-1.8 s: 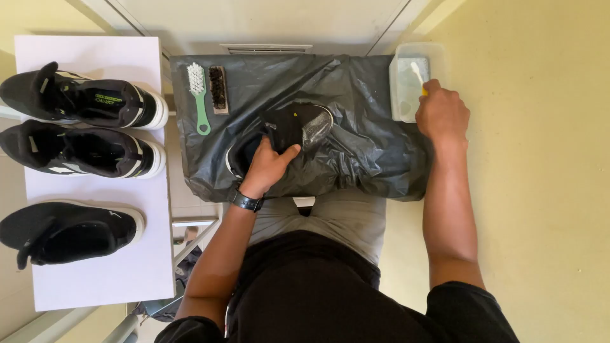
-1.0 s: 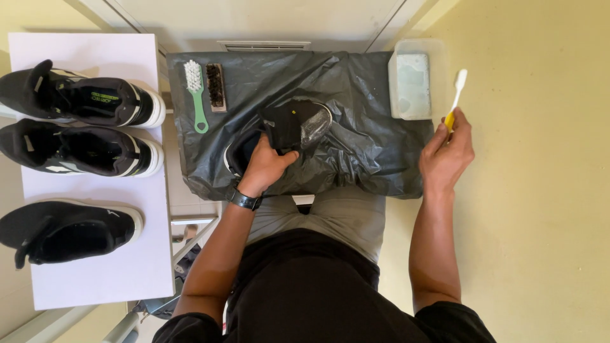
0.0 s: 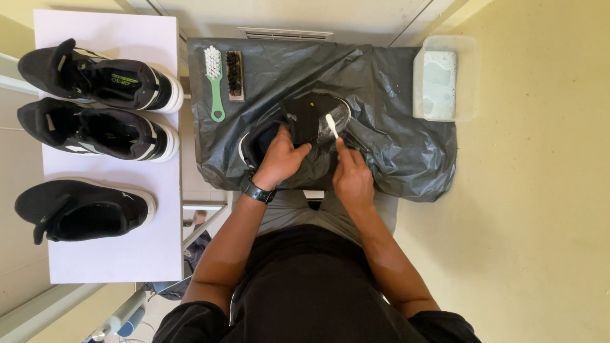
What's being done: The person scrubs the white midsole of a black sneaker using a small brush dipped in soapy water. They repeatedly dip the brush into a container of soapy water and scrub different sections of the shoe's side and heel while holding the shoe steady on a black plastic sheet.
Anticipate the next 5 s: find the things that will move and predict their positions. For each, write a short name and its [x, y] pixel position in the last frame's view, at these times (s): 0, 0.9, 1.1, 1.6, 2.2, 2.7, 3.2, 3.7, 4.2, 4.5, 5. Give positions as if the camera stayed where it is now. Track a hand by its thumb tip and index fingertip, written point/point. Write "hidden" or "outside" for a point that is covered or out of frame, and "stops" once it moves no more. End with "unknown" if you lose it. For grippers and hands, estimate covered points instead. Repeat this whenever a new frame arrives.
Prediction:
yellow and white toothbrush: [338, 139] [334, 138] [349, 127] [351, 130] [360, 118] [328, 147] [349, 135] [336, 144] [347, 141] [359, 132] [349, 150]
left hand: [311, 144]/[297, 130] [314, 144]/[292, 128] [314, 145]/[293, 127] [315, 145]/[294, 127] [315, 146]/[289, 126] [315, 145]/[292, 127] [312, 143]/[293, 126] [314, 143]/[290, 123] [313, 143]/[293, 125] [309, 143]/[296, 130] [302, 133]/[297, 126]
right hand: [341, 157]/[337, 141] [338, 154]/[333, 141] [353, 146]/[349, 131] [353, 147]/[350, 134] [363, 135]/[359, 121] [333, 164]/[329, 153] [352, 152]/[349, 139] [338, 161]/[335, 149] [349, 157]/[346, 144] [361, 149]/[359, 136] [351, 168]/[349, 157]

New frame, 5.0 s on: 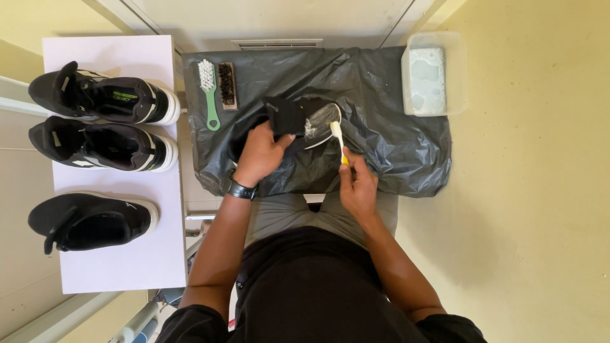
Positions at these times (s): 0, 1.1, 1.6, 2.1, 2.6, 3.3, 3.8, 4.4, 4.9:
black sneaker with strap and white sole: [288, 129] [271, 112] stops
yellow and white toothbrush: [342, 149] [322, 126] [316, 126] [333, 106] [298, 132] [332, 104] [279, 133] [316, 123] [285, 135]
left hand: [294, 134]/[289, 129] [272, 82]/[254, 76] [272, 85]/[255, 80] [271, 83]/[255, 81] [271, 84]/[254, 80] [270, 85]/[254, 78] stops
right hand: [345, 166]/[343, 156] [326, 146]/[323, 134] [323, 143]/[317, 130] [339, 123]/[334, 113] [309, 149]/[298, 136] [339, 120]/[333, 109] [289, 150]/[280, 134] [322, 143]/[317, 127] [294, 151]/[285, 138]

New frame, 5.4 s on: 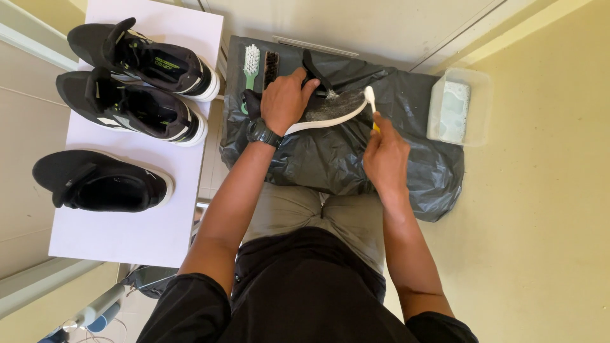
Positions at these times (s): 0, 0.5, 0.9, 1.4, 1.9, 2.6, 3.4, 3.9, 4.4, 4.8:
yellow and white toothbrush: [375, 113] [337, 117] [355, 117] [318, 129] [379, 111] [349, 136] [380, 111] [347, 138] [360, 132] [374, 112]
left hand: [317, 81]/[301, 72] [316, 82]/[301, 73] [317, 81]/[301, 72] [316, 82]/[301, 71] [317, 81]/[301, 73] [319, 83]/[303, 84] [319, 85]/[303, 86] [318, 87]/[302, 90] [313, 81]/[299, 84] [313, 83]/[299, 74]
right hand: [376, 132]/[374, 117] [341, 135]/[338, 119] [358, 138]/[355, 122] [324, 143]/[318, 129] [383, 125]/[378, 111] [353, 155]/[349, 139] [383, 126]/[378, 113] [352, 160]/[347, 140] [363, 150]/[359, 135] [378, 130]/[374, 116]

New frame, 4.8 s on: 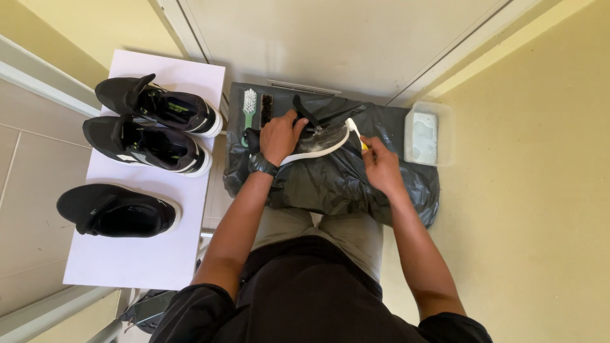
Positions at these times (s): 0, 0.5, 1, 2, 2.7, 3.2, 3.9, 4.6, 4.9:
yellow and white toothbrush: [360, 138] [341, 147] [335, 150] [328, 157] [321, 163] [353, 156] [344, 162] [359, 143] [330, 161]
right hand: [365, 153]/[360, 142] [345, 164]/[340, 151] [338, 164]/[334, 152] [334, 169]/[329, 157] [327, 181]/[322, 165] [355, 172]/[350, 158] [346, 176]/[341, 166] [361, 156]/[357, 144] [335, 180]/[332, 166]

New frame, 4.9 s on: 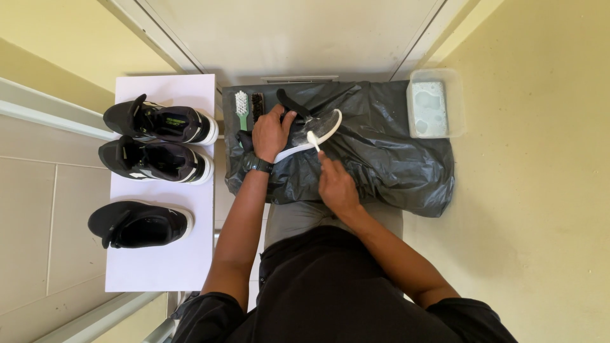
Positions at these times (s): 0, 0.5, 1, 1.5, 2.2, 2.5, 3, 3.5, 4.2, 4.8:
black sneaker with strap and white sole: [293, 134] [307, 131] [339, 140] stops
yellow and white toothbrush: [318, 151] [344, 154] [371, 148] [365, 145] [338, 170] [364, 149] [324, 179] [363, 151] [329, 181] [384, 135]
left hand: [295, 112]/[284, 109] [299, 110]/[292, 111] [336, 123]/[324, 122] [322, 181]/[300, 135] [314, 177]/[303, 147] [314, 176]/[305, 149] [313, 177]/[300, 144] [316, 177]/[303, 150] [315, 178]/[304, 150] [317, 179]/[307, 155]
right hand: [325, 170]/[320, 156] [348, 170]/[347, 155] [373, 162]/[373, 145] [372, 163]/[364, 147] [344, 180]/[338, 172] [371, 163]/[365, 153] [331, 191]/[327, 183] [369, 165]/[364, 154] [335, 190]/[330, 183] [385, 152]/[383, 139]

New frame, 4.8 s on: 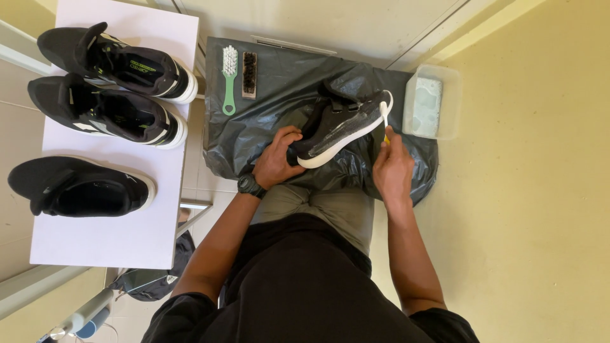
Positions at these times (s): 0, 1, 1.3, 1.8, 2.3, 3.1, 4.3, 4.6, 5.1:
black sneaker with strap and white sole: [338, 125] [342, 126] [342, 126] [348, 128] [351, 131] [349, 127] stops
yellow and white toothbrush: [387, 128] [358, 132] [356, 131] [358, 133] [361, 145] [346, 137] [353, 141] [348, 152] [360, 161]
left hand: [307, 162]/[302, 135] [312, 168]/[306, 139] [311, 176]/[318, 137] [318, 156]/[328, 155] [321, 156]/[331, 158] [319, 158]/[330, 157] [316, 156]/[323, 158] [315, 157]/[324, 157] [317, 161]/[322, 154]
right hand: [385, 145]/[385, 132] [361, 149]/[358, 135] [359, 147]/[356, 131] [359, 151]/[357, 135] [360, 164]/[361, 147] [351, 154]/[348, 139] [363, 157]/[354, 145] [361, 165]/[350, 156] [367, 175]/[364, 164]

